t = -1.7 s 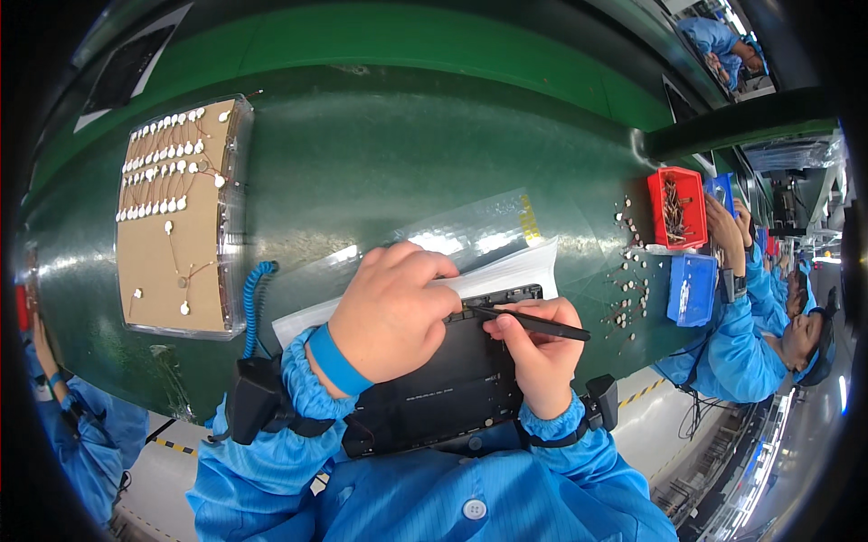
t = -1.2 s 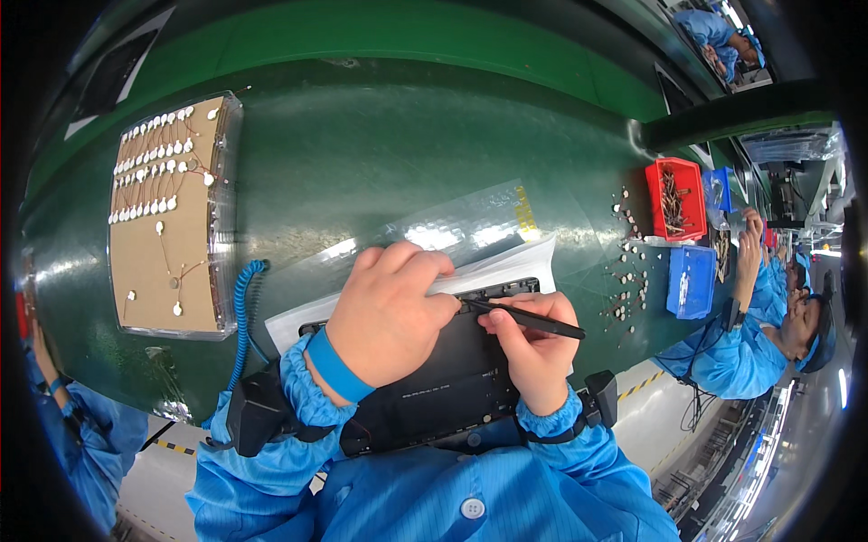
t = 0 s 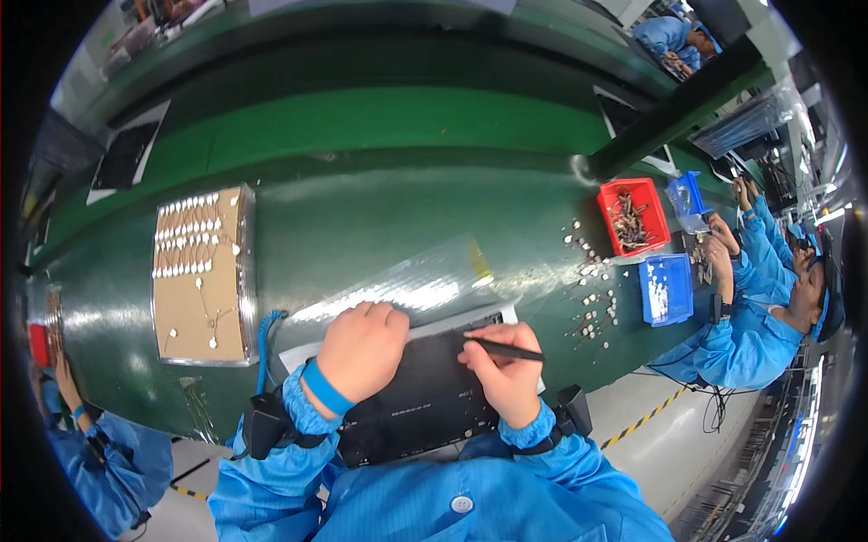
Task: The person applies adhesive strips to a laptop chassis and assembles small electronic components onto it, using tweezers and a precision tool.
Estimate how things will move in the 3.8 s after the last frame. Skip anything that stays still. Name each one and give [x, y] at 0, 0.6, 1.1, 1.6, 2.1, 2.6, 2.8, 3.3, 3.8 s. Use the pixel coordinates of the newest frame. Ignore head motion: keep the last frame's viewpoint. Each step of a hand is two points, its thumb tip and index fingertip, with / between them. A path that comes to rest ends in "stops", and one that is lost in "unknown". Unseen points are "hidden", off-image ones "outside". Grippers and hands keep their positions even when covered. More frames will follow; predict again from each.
black tweezers: [505, 350] [660, 377] [666, 307] [617, 247] [581, 238] [574, 234] [575, 234] [572, 234] [685, 269]
black laptop chassis on white sheet: [418, 393] [401, 93] [325, 91] stops
left hand: [396, 341]/[395, 332] [334, 101]/[333, 106] [406, 115]/[416, 90] [538, 237]/[563, 222] [540, 239]/[567, 219] [544, 237]/[564, 211] [544, 238]/[564, 211] [543, 239]/[562, 208] [537, 237]/[562, 217]
right hand: [469, 349]/[486, 341] [655, 374]/[663, 367] [643, 298]/[640, 295] [603, 247]/[605, 247] [575, 246]/[581, 242] [567, 247]/[576, 247] [566, 248]/[576, 249] [567, 245]/[572, 243] [667, 271]/[674, 277]

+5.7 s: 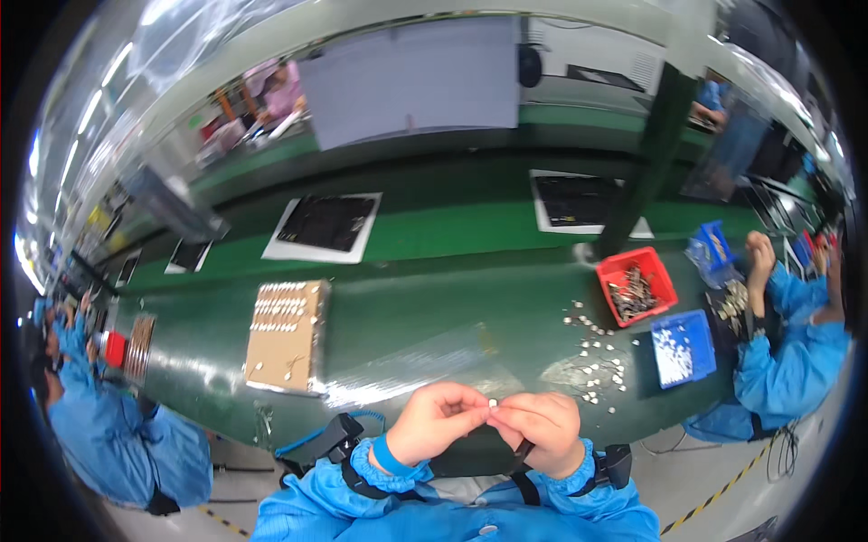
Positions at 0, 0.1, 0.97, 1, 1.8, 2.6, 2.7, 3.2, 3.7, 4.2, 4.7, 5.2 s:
black tweezers: [522, 451] [548, 456] hidden hidden [552, 427] [551, 423] [553, 420] [586, 413] [532, 464] [513, 470] [502, 470] [632, 280]
black laptop chassis on white sheet: [583, 201] [583, 201] [583, 201] [583, 201] [564, 206] [503, 190] [479, 173] [428, 426] [462, 440] [469, 442] [470, 444] [478, 449]
small white disc component with wires: [492, 404] [520, 409] hidden hidden hidden hidden hidden hidden hidden hidden hidden hidden
left hand: [484, 409]/[487, 403] [510, 420]/[514, 413] [602, 383]/[601, 382] [602, 384]/[601, 383] [504, 237]/[504, 235] [448, 176]/[414, 174] [421, 162]/[387, 153] [435, 352]/[449, 341] [502, 381]/[502, 372] [504, 377]/[502, 372] [498, 382]/[498, 377] [500, 385]/[498, 380]
right hand: [496, 420]/[500, 410] [523, 426]/[529, 417] [652, 385]/[661, 367] [637, 389]/[646, 370] [532, 425]/[534, 418] [533, 421]/[536, 411] [536, 418]/[539, 410] [562, 404]/[565, 401] [522, 466]/[521, 459] [506, 475]/[514, 469] [511, 473]/[518, 466] [625, 290]/[632, 287]

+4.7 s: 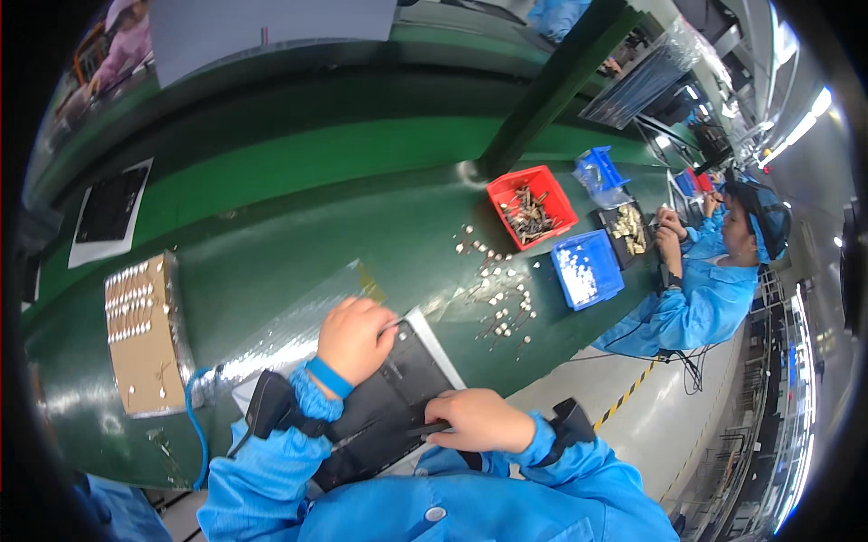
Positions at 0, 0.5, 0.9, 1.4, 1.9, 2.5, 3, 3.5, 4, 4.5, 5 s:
black tweezers: [429, 428] [517, 195] [520, 189] [431, 311] [416, 314] [426, 311] [461, 284] [433, 279] [420, 286] stops
left hand: [391, 331]/[389, 324] [394, 334]/[390, 329] [394, 334]/[390, 329] [387, 322]/[390, 312] [386, 322]/[386, 318] [392, 339]/[403, 335] [387, 338]/[398, 326] [367, 355]/[369, 339] stops
right hand: [440, 429]/[444, 418] [512, 207]/[517, 203] [516, 196]/[520, 192] [421, 318]/[431, 314] [413, 322]/[424, 319] [416, 322]/[424, 317] [429, 289]/[432, 294] [402, 279]/[404, 283] [395, 295]/[402, 281] stops

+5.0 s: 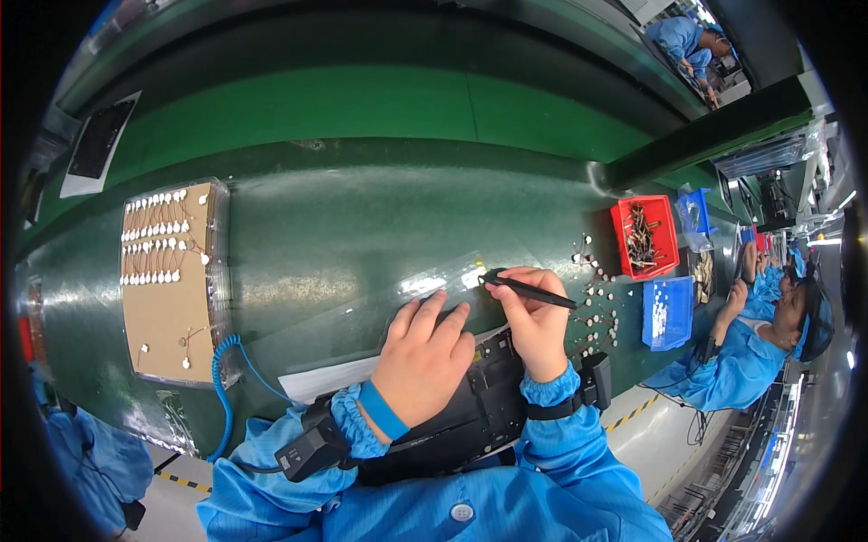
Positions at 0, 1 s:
black tweezers: [529, 290] [504, 360]
left hand: [457, 357]/[464, 339] [421, 358]/[425, 345]
right hand: [499, 289]/[511, 280] [476, 362]/[496, 351]

